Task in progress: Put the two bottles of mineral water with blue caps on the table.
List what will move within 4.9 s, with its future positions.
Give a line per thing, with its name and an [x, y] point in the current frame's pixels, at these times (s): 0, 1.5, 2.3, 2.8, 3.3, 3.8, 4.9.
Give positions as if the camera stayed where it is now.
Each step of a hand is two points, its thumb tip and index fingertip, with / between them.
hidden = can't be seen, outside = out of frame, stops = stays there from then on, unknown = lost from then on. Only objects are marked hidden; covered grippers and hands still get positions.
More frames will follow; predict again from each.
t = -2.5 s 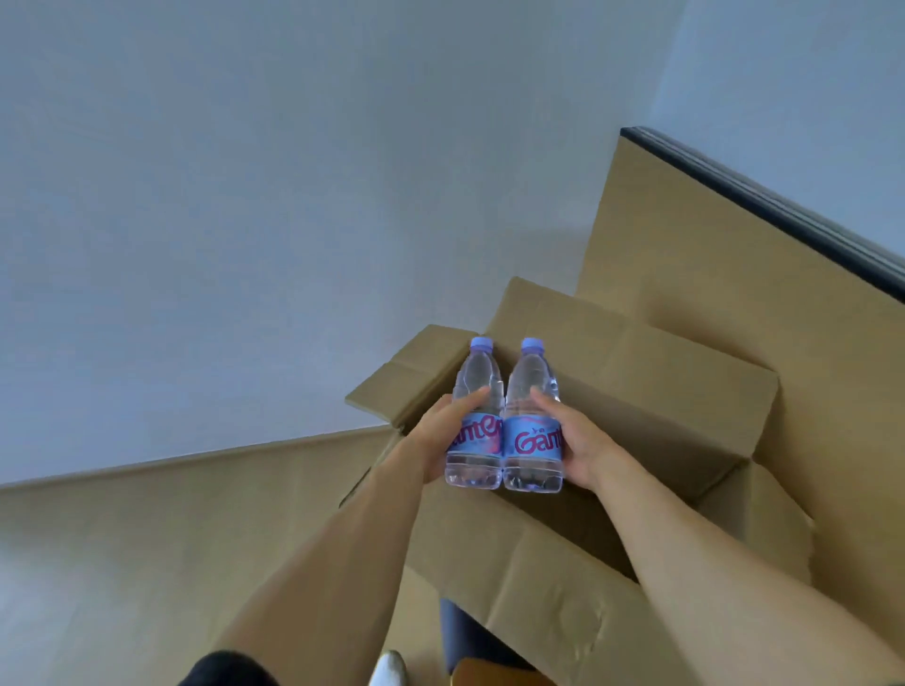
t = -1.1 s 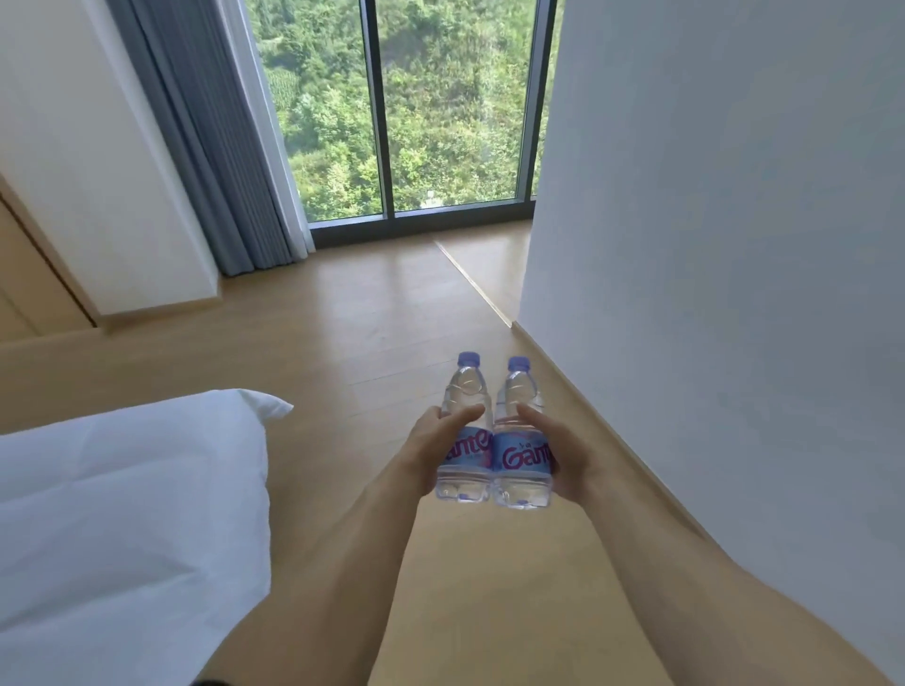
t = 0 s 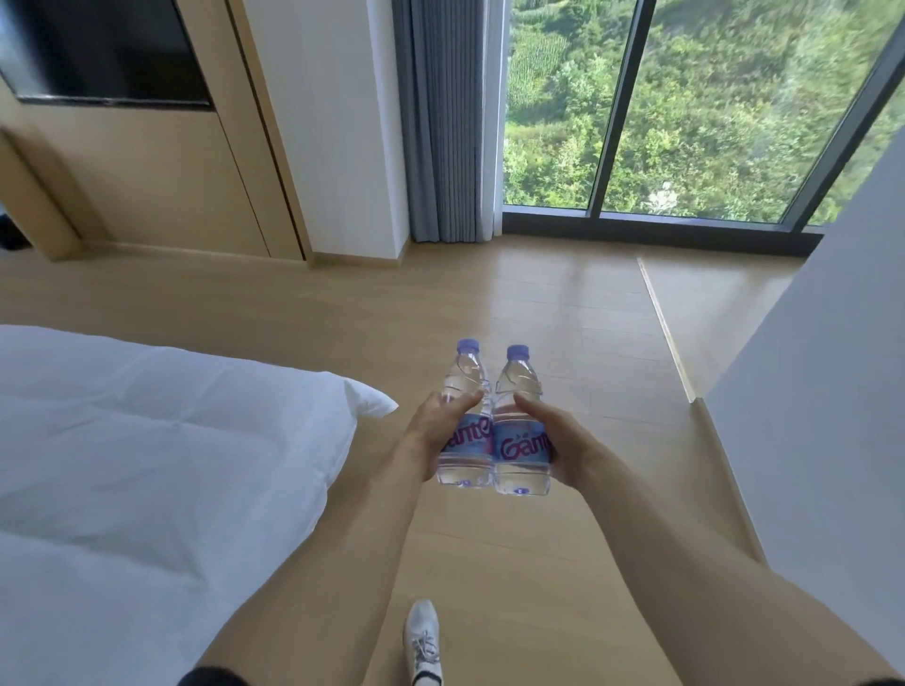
blue-capped Ganten water bottle: [465, 419] [416, 219] [335, 200] [268, 192] [207, 182] [158, 175] [7, 164]
blue-capped Ganten water bottle: [520, 424] [443, 222] [357, 197] [288, 189] [224, 178] [175, 170] [30, 160]
left hand: [485, 393]/[479, 400] [423, 202]/[426, 214] [338, 182]/[332, 199] [269, 180]/[268, 188] [204, 166]/[204, 182] [153, 159]/[152, 173] [3, 150]/[1, 162]
right hand: [506, 402]/[494, 414] [432, 209]/[429, 226] [345, 187]/[349, 204] [277, 180]/[280, 194] [213, 169]/[212, 183] [162, 161]/[161, 173] [16, 151]/[18, 163]

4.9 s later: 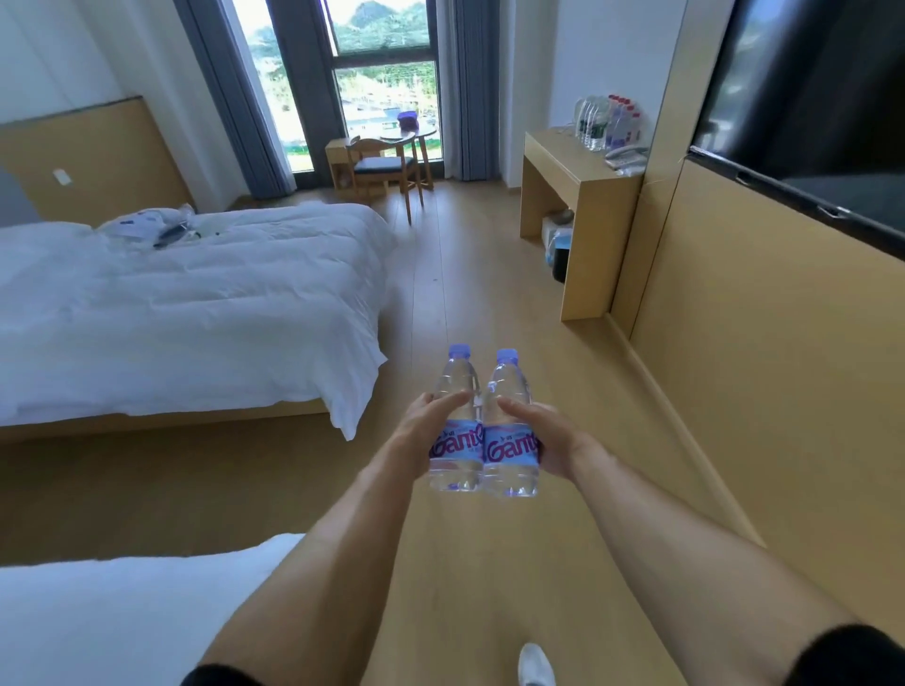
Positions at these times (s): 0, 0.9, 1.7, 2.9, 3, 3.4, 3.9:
blue-capped Ganten water bottle: [455, 423] [438, 257] [436, 199] [455, 149] [461, 148] [492, 136] [533, 125]
blue-capped Ganten water bottle: [509, 427] [469, 253] [458, 197] [470, 151] [476, 150] [506, 140] [546, 131]
left hand: [475, 394]/[460, 402] [447, 238]/[439, 250] [444, 184]/[439, 194] [461, 138]/[459, 147] [468, 137]/[467, 145] [499, 126]/[498, 133] [540, 117]/[542, 122]
right hand: [495, 405]/[490, 411] [458, 238]/[459, 251] [451, 184]/[451, 198] [468, 141]/[466, 152] [475, 141]/[473, 152] [505, 130]/[503, 141] [545, 122]/[544, 131]

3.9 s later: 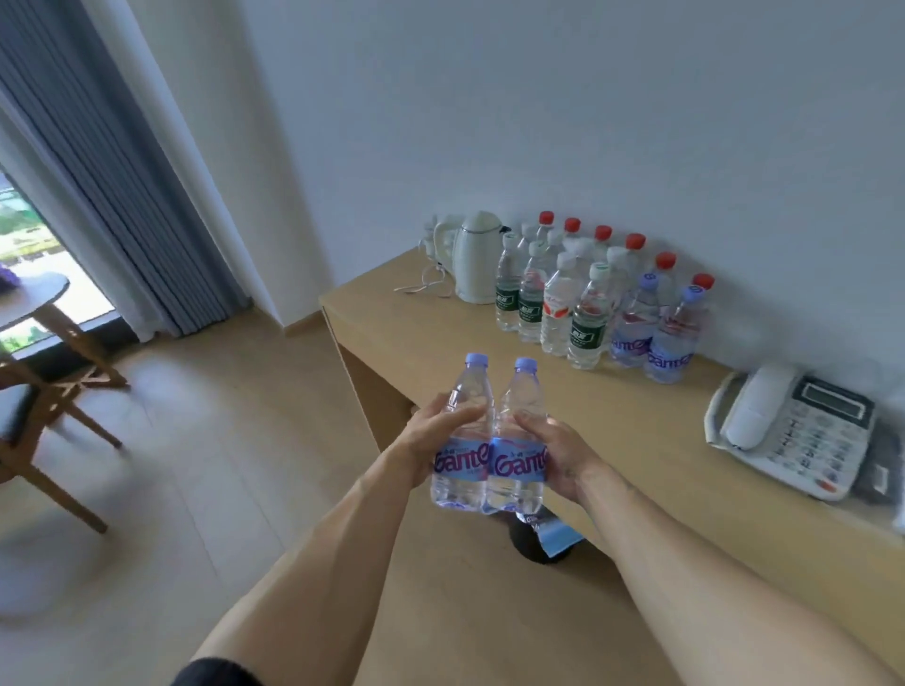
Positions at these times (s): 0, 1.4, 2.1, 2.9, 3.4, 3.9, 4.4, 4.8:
blue-capped Ganten water bottle: [464, 437] [608, 360] [605, 359] [614, 335] stops
blue-capped Ganten water bottle: [519, 440] [650, 378] [647, 371] [644, 371] [651, 350] stops
left hand: [487, 412]/[476, 402] [608, 366]/[618, 337] [617, 335]/[623, 319] [619, 295]/[627, 298] [622, 298]/[631, 297] [622, 298]/[629, 299] [622, 302]/[630, 300] [623, 306]/[630, 302]
right hand: [507, 415]/[497, 424] [629, 386]/[660, 366] [640, 365]/[665, 349] [643, 363]/[664, 353] [651, 342]/[676, 326] stops

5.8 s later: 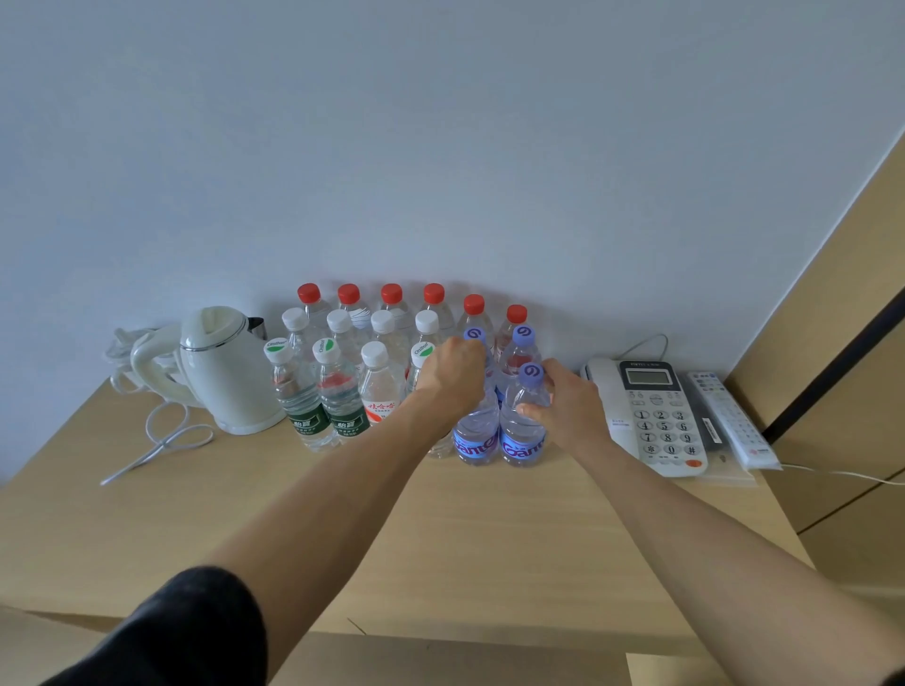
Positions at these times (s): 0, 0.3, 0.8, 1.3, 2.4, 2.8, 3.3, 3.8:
left hand: [468, 378]/[470, 366] [467, 376]/[470, 365] [474, 376]/[472, 367] [471, 378]/[468, 360] [428, 373]/[435, 331] [382, 373]/[388, 344] [378, 371]/[389, 327] [339, 363]/[345, 341]
right hand: [521, 408]/[532, 381] [517, 406]/[535, 382] [522, 407]/[532, 377] [521, 409]/[535, 376] [481, 383]/[478, 369] [472, 380]/[476, 358] [472, 381]/[474, 366] [471, 382]/[472, 366]

